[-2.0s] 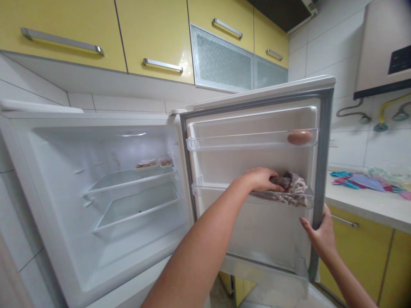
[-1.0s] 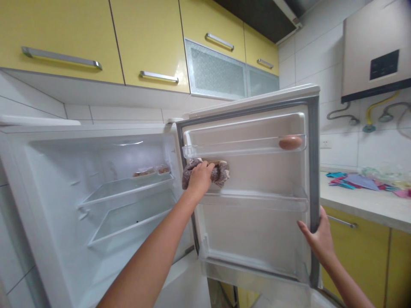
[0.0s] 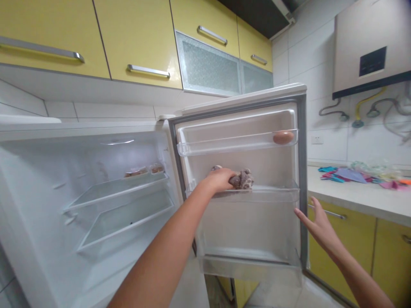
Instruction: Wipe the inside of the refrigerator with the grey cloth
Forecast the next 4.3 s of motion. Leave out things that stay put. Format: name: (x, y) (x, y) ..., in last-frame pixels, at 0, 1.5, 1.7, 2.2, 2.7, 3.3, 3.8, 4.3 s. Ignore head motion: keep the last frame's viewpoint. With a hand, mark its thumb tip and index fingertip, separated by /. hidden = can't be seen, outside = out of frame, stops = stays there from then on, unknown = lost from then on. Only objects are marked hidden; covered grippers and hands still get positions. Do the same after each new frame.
grey patterned cloth: (236, 180) (247, 141) (243, 54) (199, 140) (186, 147) (230, 141) (221, 141) (221, 140)
left hand: (237, 189)/(238, 185) (194, 150)/(188, 144) (195, 150)/(188, 143) (193, 153)/(181, 141) (188, 155)/(177, 140) (188, 154)/(183, 144) stops
right hand: (295, 208)/(311, 196) (256, 110)/(261, 111) (239, 66)/(247, 48) (199, 140)/(200, 139) (186, 145)/(189, 142) (229, 146)/(221, 135) (217, 156)/(204, 151) (216, 156)/(202, 146)

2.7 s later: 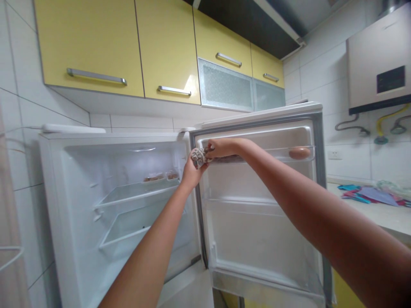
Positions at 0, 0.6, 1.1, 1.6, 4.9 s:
grey patterned cloth: (207, 156) (247, 153) (240, 153) (240, 151) hidden
left hand: (207, 163)/(198, 149) (207, 162)/(203, 153) (208, 163)/(203, 153) (206, 164)/(203, 153) (206, 164)/(207, 152)
right hand: (207, 154)/(209, 151) (247, 157)/(239, 147) (235, 166)/(224, 161) (234, 166)/(222, 156) unknown

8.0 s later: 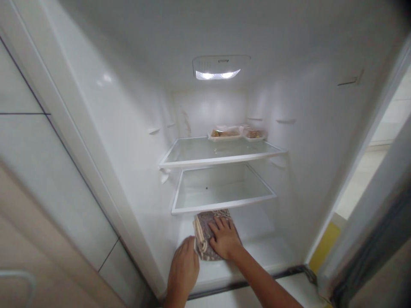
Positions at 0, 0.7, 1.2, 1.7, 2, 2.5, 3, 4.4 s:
grey patterned cloth: (213, 233) (221, 238) (203, 247) (197, 246) (235, 246) (255, 232) (198, 223) hidden
left hand: (191, 253)/(196, 239) (199, 255)/(198, 236) (197, 255)/(201, 242) (198, 253)/(201, 242) (199, 266)/(201, 254) (192, 261)/(201, 259) stops
right hand: (210, 238)/(209, 223) (211, 247)/(212, 230) (193, 275)/(189, 245) (179, 276)/(179, 245) (222, 252)/(224, 235) (241, 233)/(242, 221) (186, 231)/(184, 218) unknown

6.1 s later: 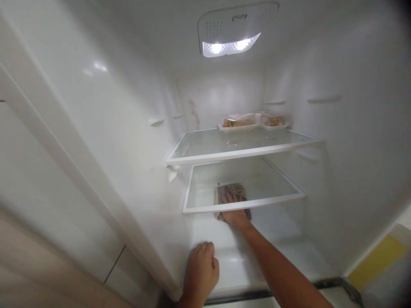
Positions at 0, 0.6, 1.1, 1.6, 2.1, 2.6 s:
grey patterned cloth: (232, 200) (235, 231) (276, 224) (259, 212) (226, 240) (279, 226)
left hand: (207, 260)/(214, 259) (205, 256)/(211, 259) (205, 253)/(211, 258) (205, 252)/(210, 258) stops
right hand: (220, 207)/(221, 193) (224, 239)/(224, 223) (265, 224)/(266, 212) (247, 212)/(248, 204) (214, 255)/(212, 236) (267, 228)/(265, 216)

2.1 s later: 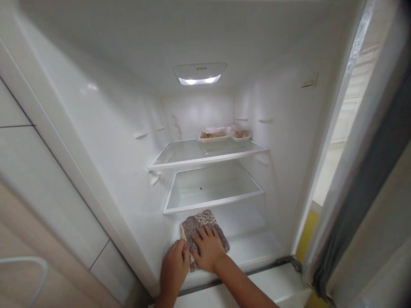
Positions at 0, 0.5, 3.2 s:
grey patterned cloth: (203, 238) (248, 222) (266, 213)
right hand: (191, 251)/(191, 236) (239, 224)/(239, 215) (257, 222)/(248, 208)

